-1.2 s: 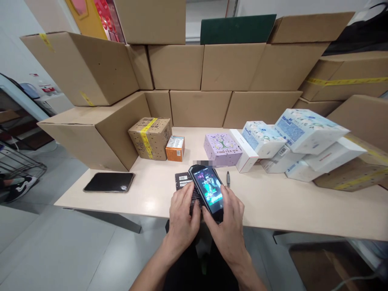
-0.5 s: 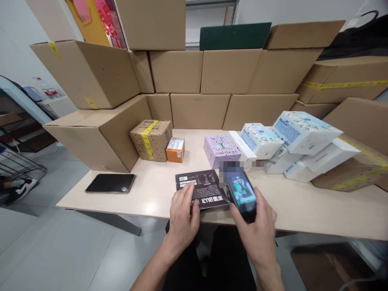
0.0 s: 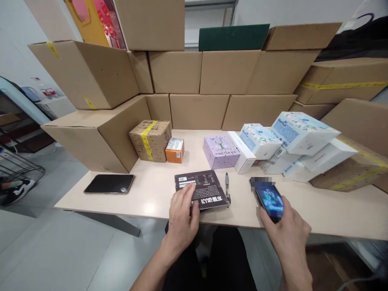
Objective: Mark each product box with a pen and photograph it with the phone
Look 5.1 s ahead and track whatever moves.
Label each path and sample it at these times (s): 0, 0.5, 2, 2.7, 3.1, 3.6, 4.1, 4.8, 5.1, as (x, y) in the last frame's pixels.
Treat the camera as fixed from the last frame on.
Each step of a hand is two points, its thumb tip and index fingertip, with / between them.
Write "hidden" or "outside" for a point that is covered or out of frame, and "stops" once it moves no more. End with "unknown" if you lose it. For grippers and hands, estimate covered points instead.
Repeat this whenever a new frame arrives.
flat black product box: (201, 189) (202, 191) (222, 141) stops
small orange product box: (175, 150) (175, 150) (175, 148) (194, 183) (199, 184) (199, 183) (200, 189) (198, 191) (204, 192)
black and silver pen: (227, 187) (227, 187) (227, 187) (220, 185) (232, 191) (236, 194) (239, 196) (241, 197) (242, 196)
left hand: (194, 201)/(196, 184) (188, 203)/(188, 187) (188, 156)/(180, 147) (197, 200)/(182, 181) (203, 205)/(197, 188) (200, 204)/(182, 169) (202, 206)/(189, 172) (198, 209)/(181, 175) (203, 212)/(189, 177)
right hand: (263, 206)/(283, 198) (264, 205)/(282, 199) (229, 151)/(239, 143) (223, 193)/(222, 180) (233, 196)/(226, 192) (230, 197)/(228, 188) (230, 195)/(230, 193) (237, 192)/(230, 191) (242, 192)/(235, 191)

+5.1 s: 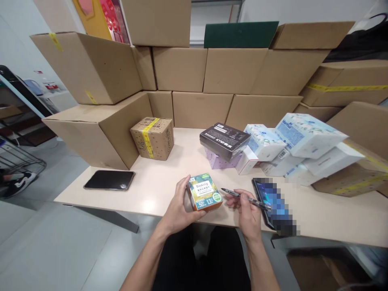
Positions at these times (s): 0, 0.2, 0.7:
black and silver pen: (245, 198) (249, 194) (225, 175)
left hand: (203, 212)/(189, 176) (203, 213)/(192, 178) (202, 214)/(199, 187)
right hand: (242, 193)/(235, 192) (249, 189)/(240, 186) (207, 172)/(208, 176)

